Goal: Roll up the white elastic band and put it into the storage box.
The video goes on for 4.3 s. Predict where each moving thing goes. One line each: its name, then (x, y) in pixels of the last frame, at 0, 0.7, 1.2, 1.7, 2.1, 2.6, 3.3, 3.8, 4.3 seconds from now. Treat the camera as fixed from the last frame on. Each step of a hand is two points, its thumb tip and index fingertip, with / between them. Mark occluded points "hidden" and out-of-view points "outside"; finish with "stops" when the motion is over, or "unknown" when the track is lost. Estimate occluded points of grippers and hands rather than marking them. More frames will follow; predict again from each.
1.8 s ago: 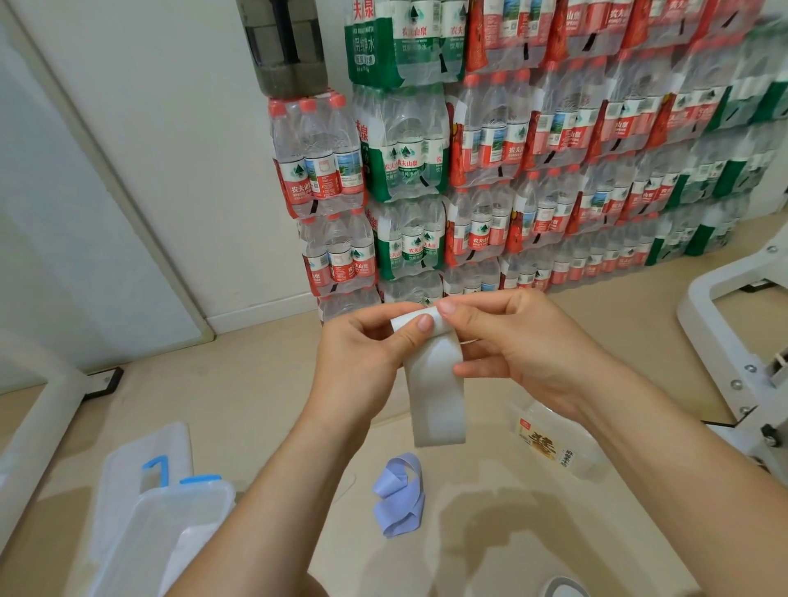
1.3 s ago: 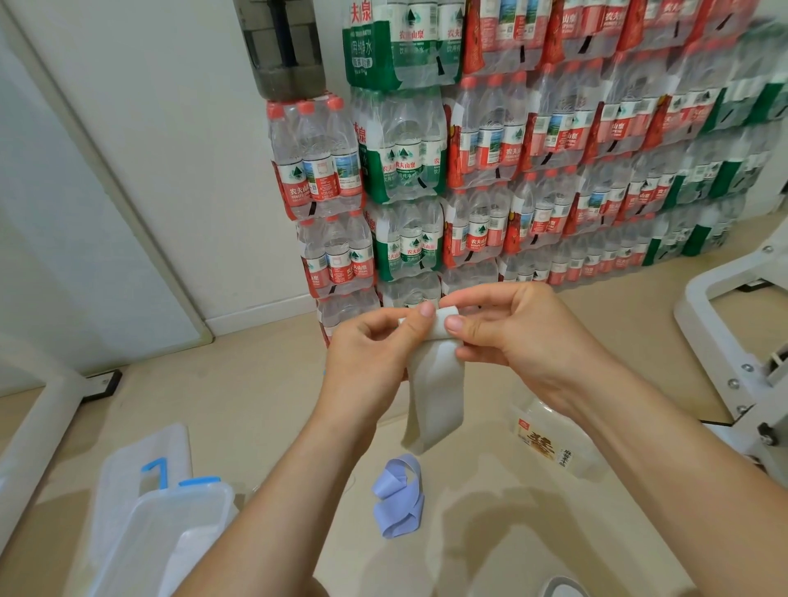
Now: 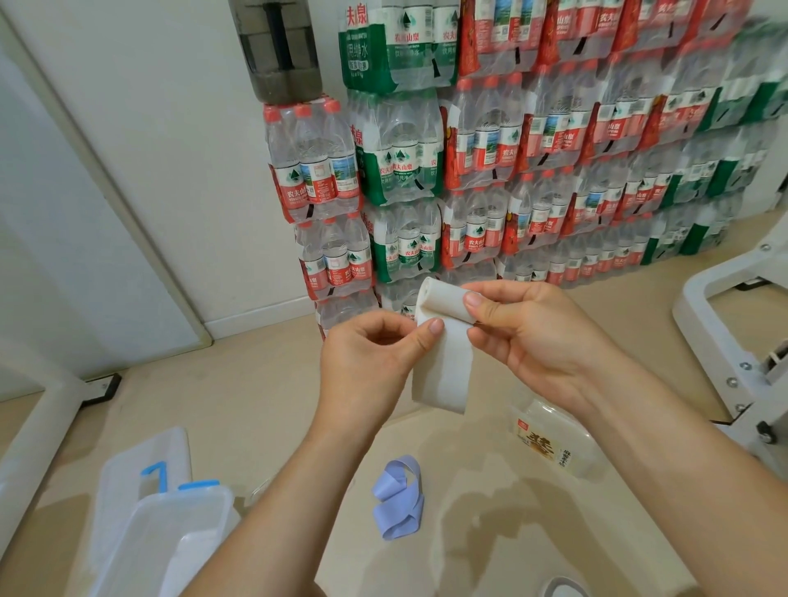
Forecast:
white elastic band: (443, 342) (429, 346) (434, 348) (434, 357) (433, 357) (442, 359) (444, 357) (436, 359) (434, 349)
left hand: (442, 321)/(428, 336) (413, 310)/(407, 333) (425, 324)/(419, 320) (433, 305)/(418, 303) (420, 312)/(412, 301) (430, 347)/(417, 322) (434, 319)/(434, 319) (433, 346)/(432, 318) (423, 324)/(420, 317)
right hand: (460, 298)/(451, 293) (443, 313)/(428, 301) (444, 315)/(439, 289) (436, 332)/(430, 297) (430, 347)/(422, 314) (443, 350)/(434, 330) (436, 324)/(435, 319) (435, 339)/(436, 322) (431, 320)/(427, 321)

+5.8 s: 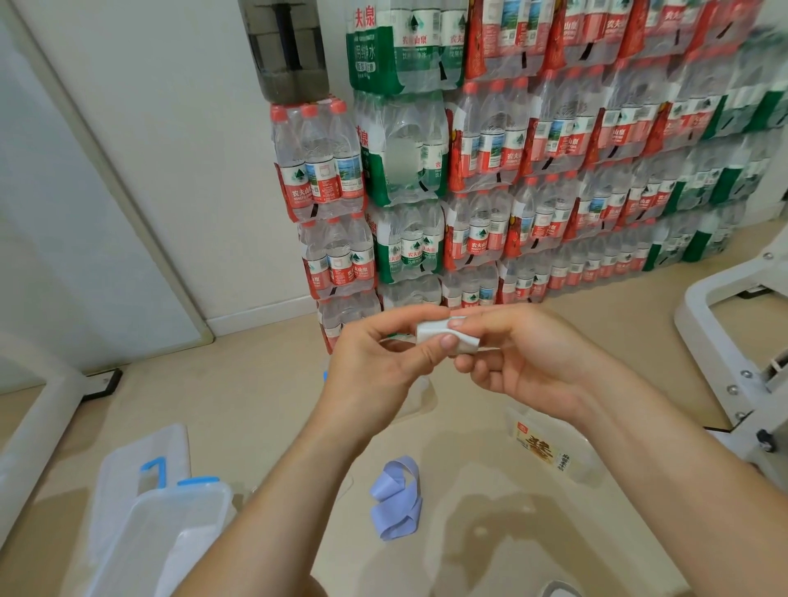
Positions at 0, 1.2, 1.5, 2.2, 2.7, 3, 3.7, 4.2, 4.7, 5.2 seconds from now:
white elastic band: (443, 335) (458, 358) (466, 355) (525, 318) (602, 449) (686, 496) (345, 419) (333, 487) (338, 480) (344, 489)
left hand: (458, 338)/(459, 311) (491, 386)/(475, 309) (504, 392)/(493, 318) (494, 320)/(499, 308) (551, 460)/(574, 350) (613, 492)/(679, 369) (231, 467)/(266, 437) (287, 543)/(279, 529) (300, 535)/(297, 514) (303, 527)/(300, 528)
right hand: (446, 326)/(432, 325) (435, 342)/(436, 307) (443, 360)/(449, 283) (526, 335)/(525, 297) (669, 508)/(598, 395) (760, 558)/(699, 423) (340, 421)/(341, 418) (333, 482)/(335, 484) (338, 474)/(338, 476) (344, 489)/(345, 480)

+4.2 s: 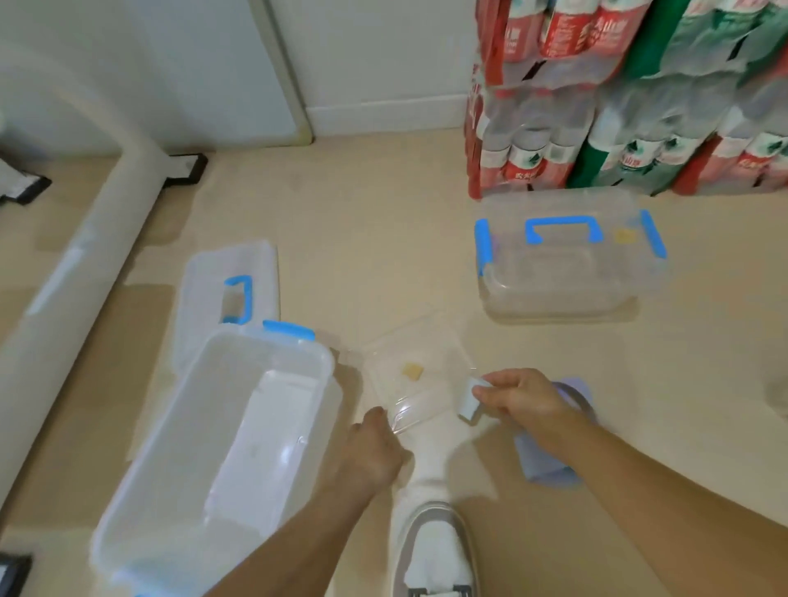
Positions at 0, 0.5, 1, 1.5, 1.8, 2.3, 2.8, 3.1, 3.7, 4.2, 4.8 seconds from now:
white elastic band: (473, 398) (483, 392) (495, 412) (768, 404) hidden outside outside outside outside outside outside
clear lid with yellow sticker: (415, 369) (415, 369) (419, 360) (507, 244) outside outside outside (777, 292) outside stops
left hand: (397, 446)/(384, 417) (415, 442)/(411, 410) (419, 431)/(414, 429) (354, 275)/(362, 282) unknown
right hand: (475, 393)/(474, 393) (487, 385)/(481, 385) (495, 412)/(501, 401) outside/(738, 369) unknown

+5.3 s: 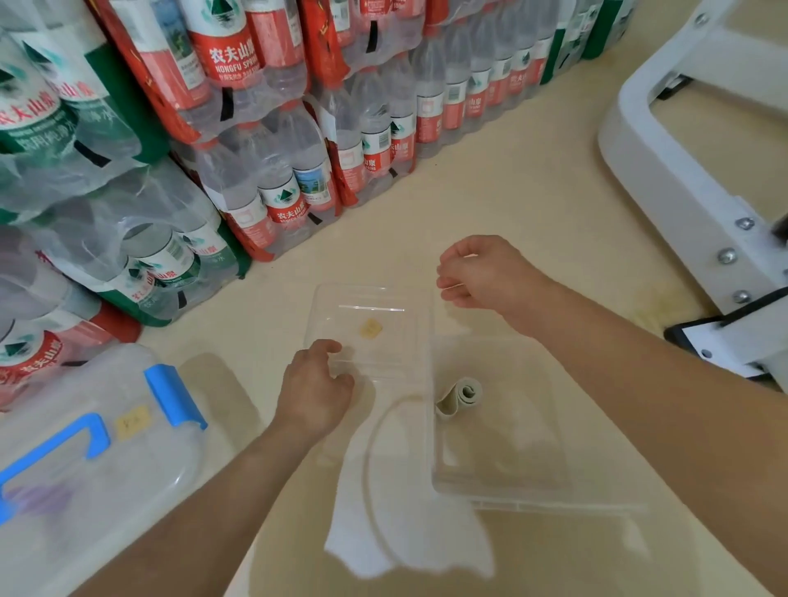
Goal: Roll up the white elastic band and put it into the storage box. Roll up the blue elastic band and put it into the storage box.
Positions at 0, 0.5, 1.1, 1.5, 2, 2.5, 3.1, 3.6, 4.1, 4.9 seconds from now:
clear lid with yellow sticker: (371, 329) (369, 323) (460, 281) (535, 409) (529, 415) (531, 416) (529, 416) (524, 412) (523, 418) (523, 418)
left hand: (342, 374)/(340, 345) (332, 360)/(315, 330) (367, 312)/(358, 300) (445, 429)/(438, 396) (438, 439)/(436, 402) (442, 442)/(431, 408) (445, 402)/(420, 344) (472, 390)/(451, 356) (327, 479)/(352, 450) outside
right hand: (445, 271)/(442, 275) (401, 309)/(410, 309) (540, 253)/(540, 240) (617, 392)/(614, 377) (612, 408)/(612, 404) (616, 449)/(606, 440) (594, 401)/(605, 333) (561, 378)/(572, 327) (537, 407)/(529, 349) unknown

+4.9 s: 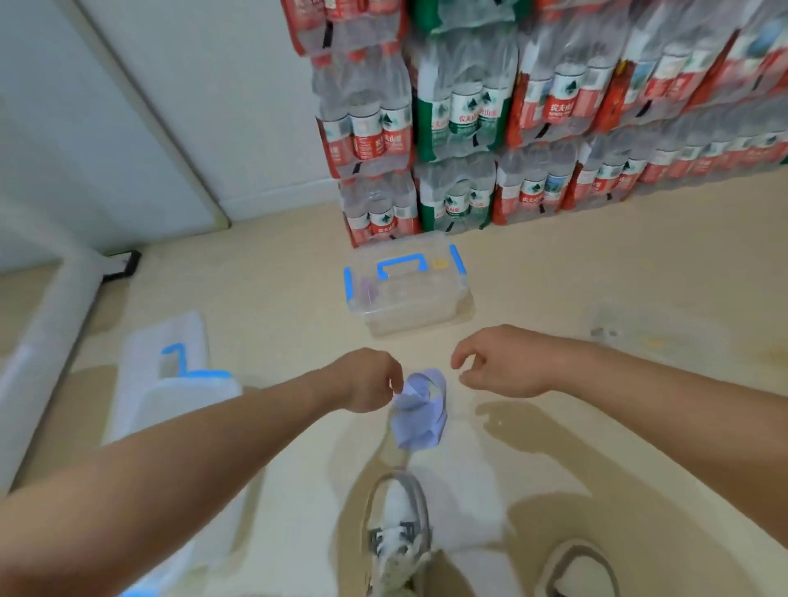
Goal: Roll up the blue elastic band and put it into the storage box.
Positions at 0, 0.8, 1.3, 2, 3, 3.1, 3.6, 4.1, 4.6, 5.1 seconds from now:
blue elastic band: (419, 410) (409, 327) (364, 221) (276, 323) (316, 317) (307, 301) (342, 350) (309, 288) (347, 321) (306, 287)
left hand: (382, 385)/(401, 386) (367, 315)/(370, 309) unknown
right hand: (460, 371)/(448, 363) (410, 338)/(390, 278) (421, 22)/(359, 88) (285, 199)/(219, 185) (269, 151)/(229, 138) (277, 160)/(236, 142) (297, 163)/(242, 133) (255, 172)/(240, 152) (256, 178)/(252, 160) (228, 196)/(229, 95)

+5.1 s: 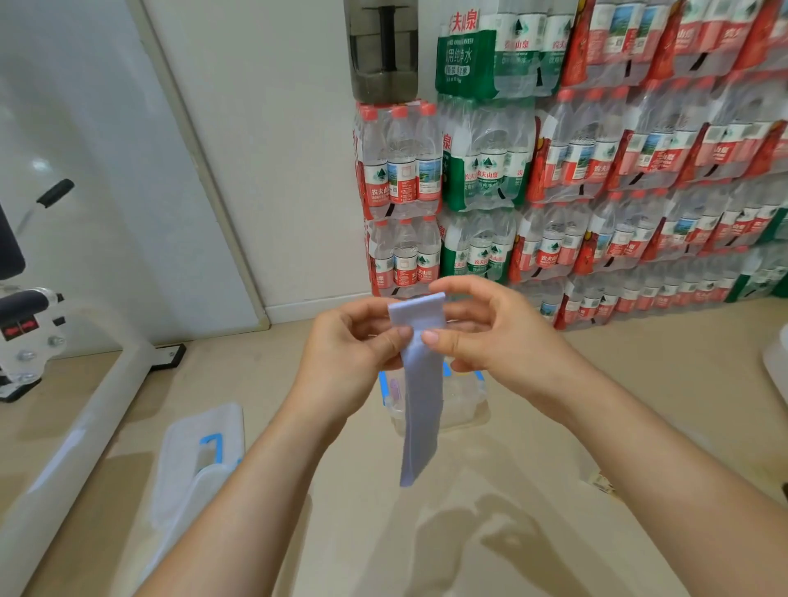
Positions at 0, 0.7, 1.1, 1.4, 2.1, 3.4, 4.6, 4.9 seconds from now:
blue elastic band: (421, 384) (401, 379) (422, 386) (425, 397) (433, 405) (440, 381) (420, 392) (432, 378)
left hand: (406, 330)/(413, 312) (393, 301)/(402, 298) (398, 297)/(410, 293) (410, 310)/(409, 302) (409, 334)/(413, 322) (421, 319)/(430, 313) (418, 323)/(424, 313) (420, 330)/(420, 308)
right hand: (422, 338)/(423, 294) (418, 307)/(408, 301) (427, 307)/(414, 299) (431, 316)/(417, 312) (427, 329)/(420, 315) (433, 328)/(426, 315) (436, 322)/(422, 311) (434, 316)/(425, 314)

